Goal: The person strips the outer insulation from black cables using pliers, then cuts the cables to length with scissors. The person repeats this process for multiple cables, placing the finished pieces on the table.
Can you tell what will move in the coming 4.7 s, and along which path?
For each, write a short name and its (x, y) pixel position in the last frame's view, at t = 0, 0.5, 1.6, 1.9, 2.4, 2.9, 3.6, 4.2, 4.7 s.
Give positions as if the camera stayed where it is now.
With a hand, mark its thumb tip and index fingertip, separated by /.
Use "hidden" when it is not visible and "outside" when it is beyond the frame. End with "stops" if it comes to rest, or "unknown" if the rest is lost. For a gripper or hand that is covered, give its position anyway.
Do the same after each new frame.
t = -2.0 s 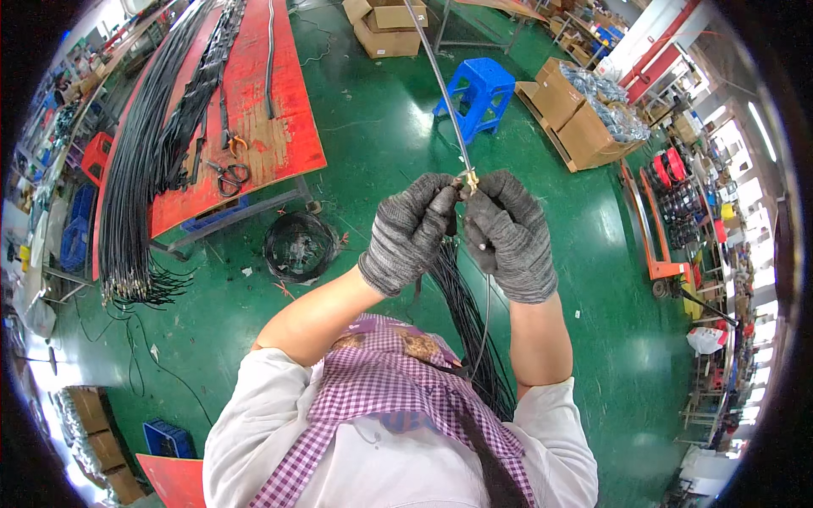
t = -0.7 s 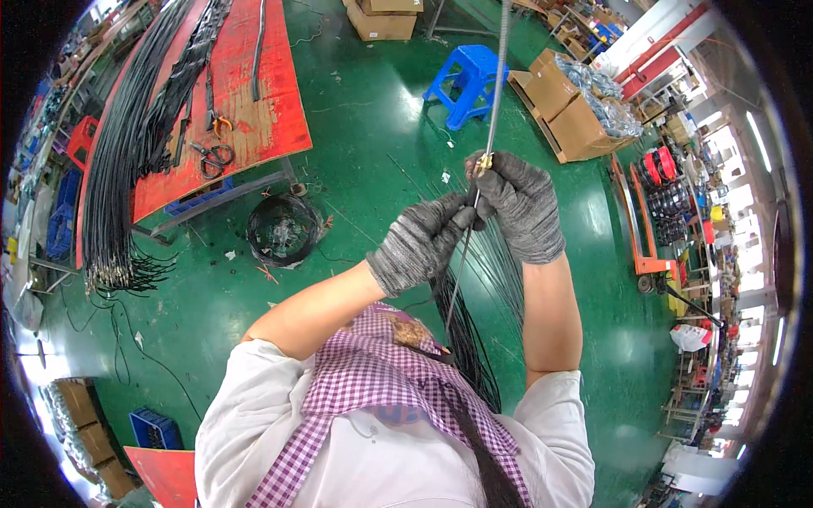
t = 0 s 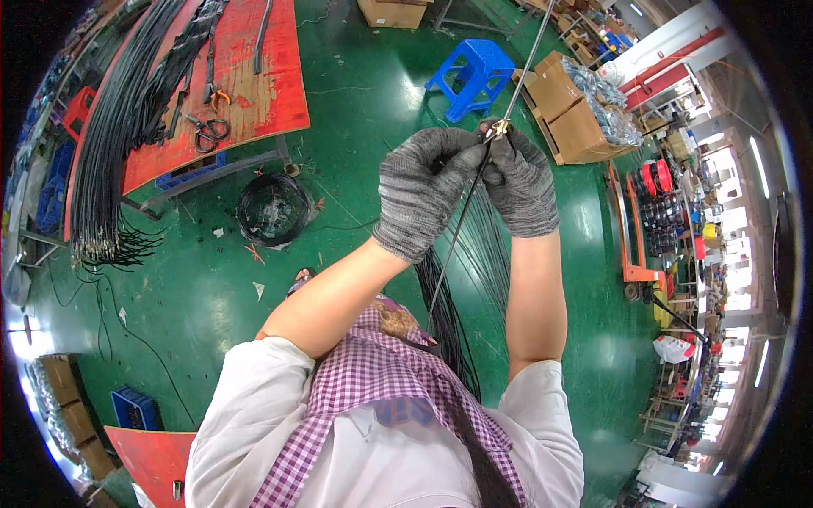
brass-tipped steel cable and black wire bunch: (493, 140) (499, 136) (279, 79) (212, 54) (216, 89) (245, 105) (274, 113) (229, 144) (213, 148)
long black sleeve tube: (263, 32) (263, 32) (263, 32) (263, 32) (263, 32) (263, 32) (263, 32) (263, 32) (256, 74)
left hand: (474, 155)/(471, 145) (482, 176)/(488, 155) (273, 98)/(283, 96) (206, 66)/(216, 67) (218, 101)/(223, 95) (248, 115)/(250, 109) (281, 138)/(282, 126) (229, 154)/(233, 152) (212, 152)/(216, 152)
right hand: (501, 139)/(485, 128) (496, 141)/(487, 134) (273, 77)/(269, 83) (207, 55)/(211, 60) (214, 85)/(215, 93) (241, 102)/(241, 110) (272, 111)/(267, 115) (223, 144)/(224, 149) (252, 106)/(264, 104)

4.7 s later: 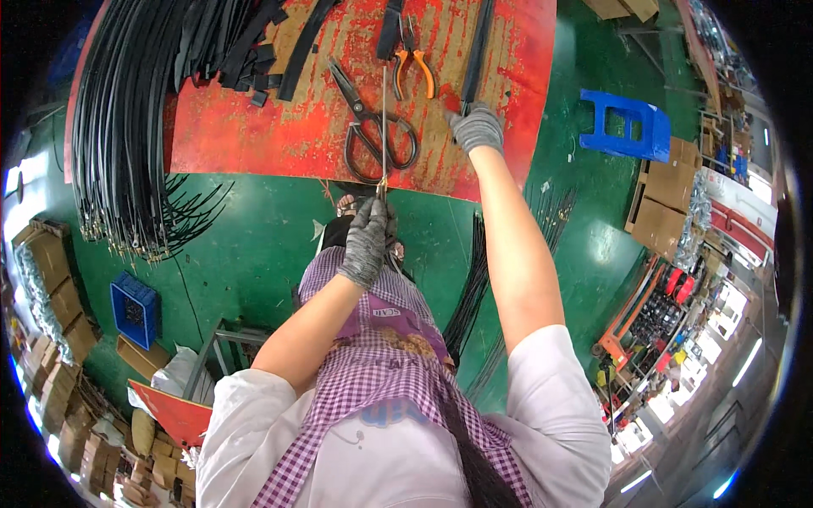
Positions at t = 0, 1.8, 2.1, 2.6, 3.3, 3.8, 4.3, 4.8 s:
brass-tipped steel cable and black wire bunch: (382, 193) (478, 205) (466, 192) (466, 181) (398, 237) (449, 198) (462, 205) (480, 230)
long black sleeve tube: (479, 44) (478, 138) stops
green pull cord loop: hidden (452, 295) (463, 268) (480, 219) (478, 220) (456, 247) (488, 232) (462, 218)
left hand: (381, 203)/(388, 207) (455, 220)/(462, 220) (467, 206)/(473, 213) (464, 201)/(461, 191) (392, 244)/(398, 256) (445, 209)/(450, 216) (460, 217)/(465, 223) (471, 238)/(471, 241)
right hand: (455, 110)/(471, 112) (457, 312)/(441, 299) (484, 253)/(486, 234) (477, 232)/(482, 221) (494, 252)/(473, 236) (472, 278)/(473, 265) (535, 214)/(528, 207) (480, 254)/(485, 243)

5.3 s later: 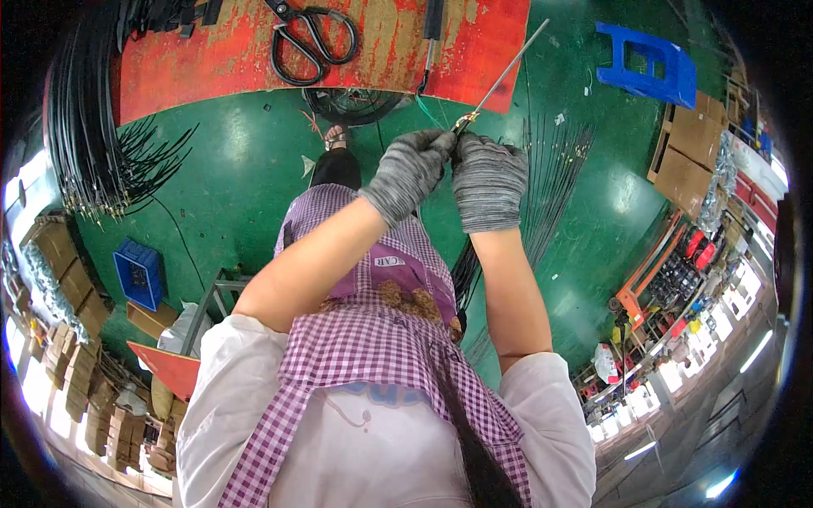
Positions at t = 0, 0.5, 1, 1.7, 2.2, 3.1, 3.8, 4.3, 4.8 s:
brass-tipped steel cable and black wire bunch: (464, 123) (440, 72) (352, 160) (412, 140) (464, 203) (482, 216) (426, 190) (419, 159) (418, 150)
long black sleeve tube: (434, 18) (434, 18) (434, 18) (434, 18) (434, 18) (434, 18) outside outside outside
green pull cord loop: (432, 113) (469, 112) (465, 90) (399, 133) (437, 172) (481, 184) (410, 152) (404, 124) (414, 92)
left hand: (452, 140)/(455, 144) (428, 83)/(437, 100) (341, 172)/(346, 184) (393, 159)/(400, 160) (443, 220)/(446, 223) (457, 246)/(462, 232) outside/(454, 0) outside outside
right hand: (459, 159)/(468, 148) (504, 116)/(491, 117) (464, 84)/(461, 71) (396, 165)/(392, 139) (470, 238)/(466, 208) (488, 244)/(472, 221) (426, 214)/(408, 221) (418, 174)/(399, 179) (422, 161)/(400, 171)

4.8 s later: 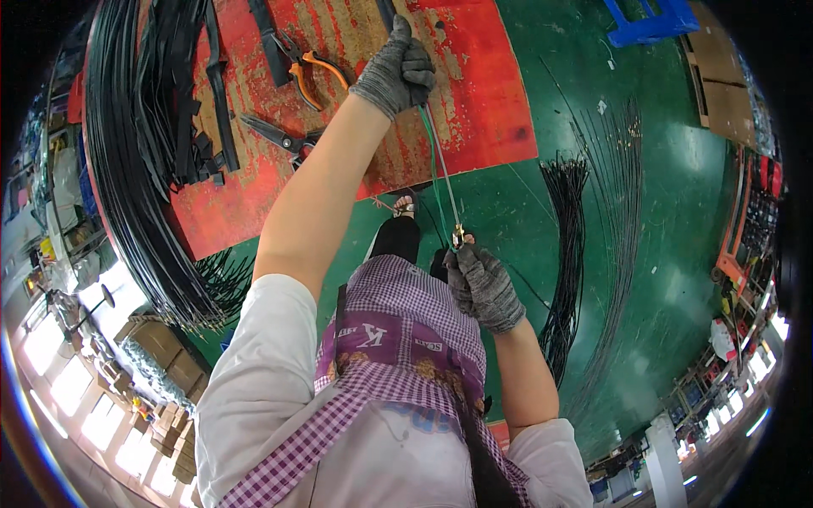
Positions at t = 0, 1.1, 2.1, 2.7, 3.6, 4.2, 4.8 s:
brass-tipped steel cable and black wire bunch: (459, 240) (420, 134) (428, 100) (400, 165) (401, 77) (414, 157) (424, 234)
long black sleeve tube: (386, 11) (388, 19) (380, 1) outside outside (380, 11) (376, 16)
green pull cord loop: (436, 184) (417, 137) hidden (400, 62) hidden hidden hidden
left hand: (402, 20)/(402, 53) (403, 33)/(407, 64) (406, 14)/(413, 29) outside/(397, 14) outside (402, 37)/(414, 49) (410, 72)/(420, 84)
right hand: (464, 251)/(448, 264) (432, 136)/(420, 155) (431, 116)/(441, 119) (409, 70)/(392, 85) (388, 72)/(395, 75) (406, 113)/(409, 101) (415, 180)/(425, 157)

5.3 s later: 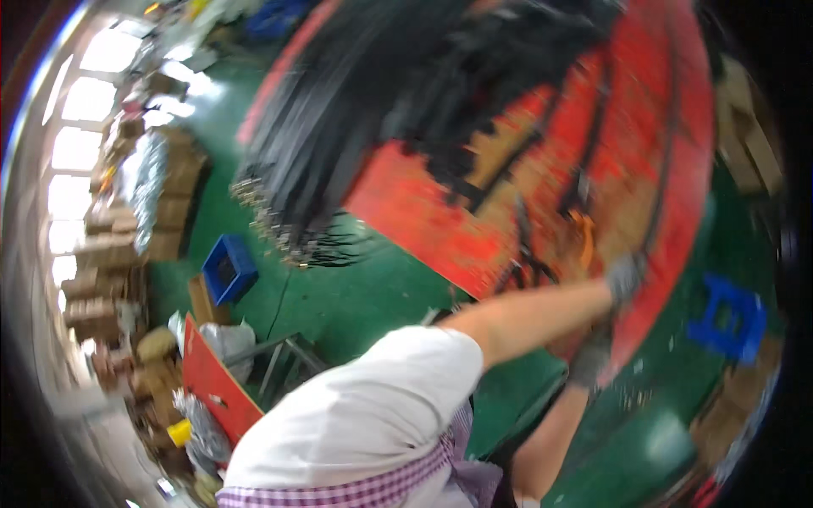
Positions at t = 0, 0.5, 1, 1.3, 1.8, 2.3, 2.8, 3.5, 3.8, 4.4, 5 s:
brass-tipped steel cable and black wire bunch: (522, 378) (522, 381) (537, 373) (547, 368) (564, 358) (560, 367) (553, 369) (542, 362) (525, 373) (524, 361) (509, 375)
long black sleeve tube: (668, 152) (656, 116) (676, 135) (684, 132) (637, 240) (633, 250) (630, 244) (625, 277) (617, 272) (608, 278) (616, 285)
orange-handled pliers: (583, 224) (583, 224) (578, 208) (631, 271) (592, 371) (583, 348) (590, 337) (582, 356) (561, 360) (564, 346) (565, 354)
left hand: (632, 271)/(631, 261) (597, 296)/(596, 292) (612, 313)/(619, 302) (597, 304)/(603, 297) (590, 324)/(599, 304) (590, 327)/(601, 306) (590, 326)/(598, 301) (533, 381)/(531, 373) (520, 388)/(515, 380) (521, 378)/(517, 371) (507, 403)/(503, 399)
right hand: (583, 333)/(595, 315) (573, 344)/(574, 341) (576, 222)/(582, 224) (614, 292)/(616, 278) (593, 376)/(579, 363) (576, 357)/(568, 351) (580, 341)/(572, 341) (570, 365)/(565, 365) (548, 362)/(545, 365) (550, 349)/(543, 353) (552, 353)/(546, 360)

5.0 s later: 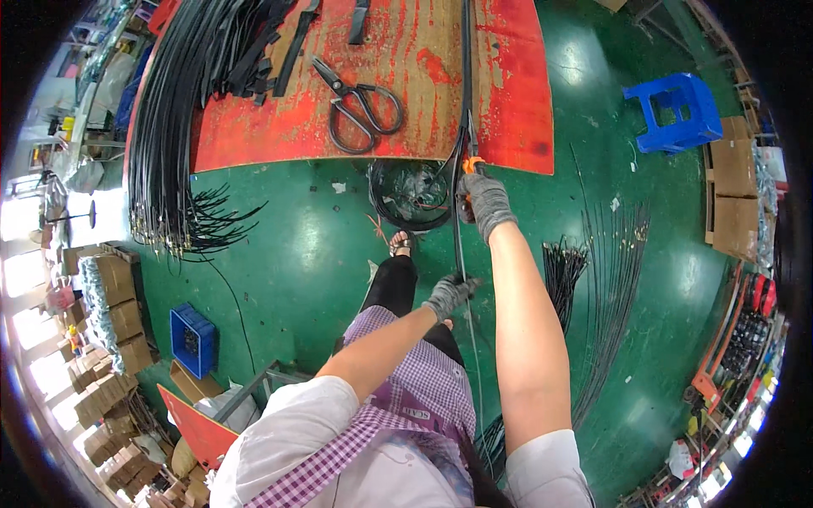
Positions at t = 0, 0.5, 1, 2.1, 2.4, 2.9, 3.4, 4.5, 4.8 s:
brass-tipped steel cable and black wire bunch: (459, 254) (448, 269) (455, 260) (468, 258) (471, 257) (465, 236) (466, 259) (431, 240) (430, 240)
long black sleeve tube: (466, 57) (464, 47) (455, 26) outside outside outside outside outside outside
orange-handled pliers: (473, 163) (471, 164) (469, 161) (493, 158) (490, 159) (488, 160) (489, 165) (467, 167) (468, 165)
left hand: (476, 286)/(472, 287) (463, 311)/(462, 317) (466, 314)/(468, 313) (471, 310)/(468, 310) (464, 321)/(465, 320) (468, 267)/(466, 269) (461, 309)/(460, 309) (435, 315)/(431, 312) (430, 314)/(430, 313)
right hand: (462, 177)/(463, 189) (461, 179)/(462, 189) (465, 167)/(464, 179) (489, 169)/(488, 176) (488, 168)/(486, 175) (484, 173)/(489, 178) (480, 175)/(479, 179) (459, 181)/(460, 185) (463, 182)/(463, 188)

